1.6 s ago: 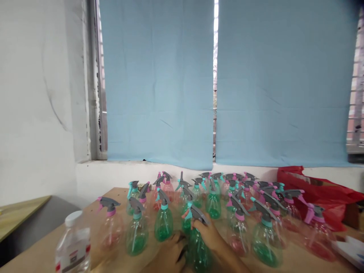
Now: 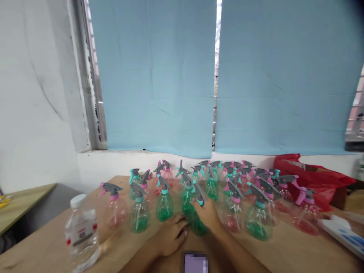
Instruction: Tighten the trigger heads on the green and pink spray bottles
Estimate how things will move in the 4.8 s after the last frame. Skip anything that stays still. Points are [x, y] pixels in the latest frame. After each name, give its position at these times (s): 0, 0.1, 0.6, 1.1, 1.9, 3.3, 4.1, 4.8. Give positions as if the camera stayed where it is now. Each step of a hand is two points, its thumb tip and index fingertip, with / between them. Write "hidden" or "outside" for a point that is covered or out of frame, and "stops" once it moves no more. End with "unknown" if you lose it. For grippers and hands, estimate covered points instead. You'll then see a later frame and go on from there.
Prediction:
green spray bottle with grey and teal trigger: [198, 215] [202, 211] [202, 206] [202, 204] [202, 204] [202, 204] hidden hidden
pink spray bottle with grey and pink trigger: [234, 212] [234, 212] [234, 212] [234, 212] [234, 213] [213, 225] [202, 222] [199, 222]
right hand: [194, 199]/[191, 195] [197, 197]/[198, 187] [199, 197]/[204, 187] [210, 192]/[214, 179] [221, 183]/[221, 184] [208, 210]/[214, 208] [190, 205]/[185, 203] [194, 206]/[189, 205]

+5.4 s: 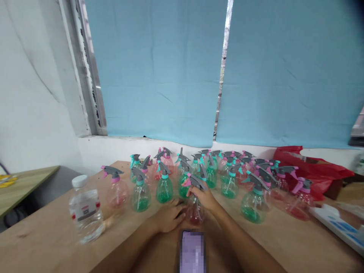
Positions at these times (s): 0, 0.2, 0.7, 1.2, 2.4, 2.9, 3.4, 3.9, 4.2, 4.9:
pink spray bottle with grey and pink trigger: [195, 203] [195, 203] [196, 204] [196, 203] [196, 204] [196, 204] [196, 204] [205, 198] [233, 199] [220, 188]
right hand: [190, 188]/[183, 182] [190, 188]/[184, 185] [189, 187]/[185, 186] [190, 189]/[186, 187] [192, 190]/[185, 187] [192, 191]/[187, 190] [190, 188]/[185, 186] [198, 177]/[198, 177] [216, 176]/[222, 183] [222, 173]/[224, 178]

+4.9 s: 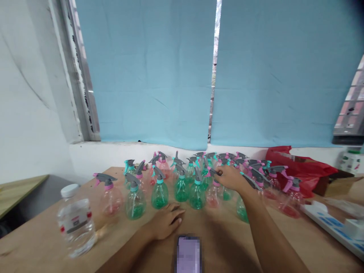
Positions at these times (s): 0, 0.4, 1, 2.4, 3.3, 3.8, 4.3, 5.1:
green spray bottle with grey and teal trigger: [246, 206] [246, 206] [246, 206] [190, 207] [190, 212] stops
right hand: [217, 176]/[219, 180] [216, 175]/[214, 174] [241, 167]/[241, 167] [184, 186]/[183, 184] [185, 198]/[182, 197] [184, 195]/[179, 194] [183, 193]/[177, 191] [182, 190]/[181, 197]

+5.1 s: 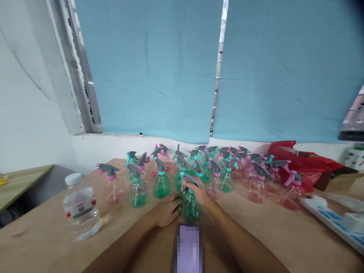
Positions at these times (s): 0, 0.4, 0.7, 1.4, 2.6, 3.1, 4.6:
green spray bottle with grey and teal trigger: [191, 202] [191, 201] [192, 201] [191, 201] [190, 201] [190, 201] [236, 199]
left hand: [178, 211]/[186, 205] [178, 211]/[185, 205] [179, 211]/[185, 206] [179, 211]/[185, 206] [179, 211]/[185, 206] [178, 212]/[185, 206] [159, 176]/[146, 163]
right hand: [183, 181]/[182, 188] [187, 187]/[178, 182] [186, 185]/[181, 187] [186, 185]/[179, 182] [185, 177]/[179, 183] [184, 177]/[178, 183] [230, 175]/[239, 178]

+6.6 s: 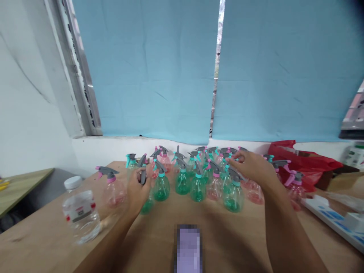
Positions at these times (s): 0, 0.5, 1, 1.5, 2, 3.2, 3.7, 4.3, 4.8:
green spray bottle with grey and teal trigger: [144, 194] [165, 201] [181, 200] [185, 202] [187, 202] [190, 199] stops
left hand: [148, 177]/[145, 169] [169, 186]/[165, 177] [184, 204]/[177, 183] [187, 218]/[188, 191] [180, 222]/[181, 199] stops
right hand: [228, 159]/[235, 161] [177, 190]/[176, 176] [175, 183]/[175, 177] [181, 186]/[178, 185] [181, 190]/[175, 185] [185, 183]/[180, 178] [185, 185]/[181, 185] [184, 182]/[180, 180] [183, 184]/[184, 186]

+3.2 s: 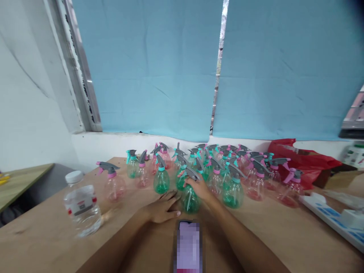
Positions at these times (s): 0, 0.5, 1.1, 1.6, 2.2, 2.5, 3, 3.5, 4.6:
green spray bottle with grey and teal trigger: [190, 195] [190, 196] [191, 195] [191, 195] [191, 195] [191, 196] [190, 195] [174, 198] [153, 186]
right hand: [185, 179]/[181, 175] [185, 181]/[182, 181] [184, 179]/[181, 176] [184, 180]/[184, 182] [184, 178]/[181, 176] [185, 183]/[183, 183] [184, 182]/[181, 175] [178, 192]/[171, 185] [180, 192]/[173, 197]

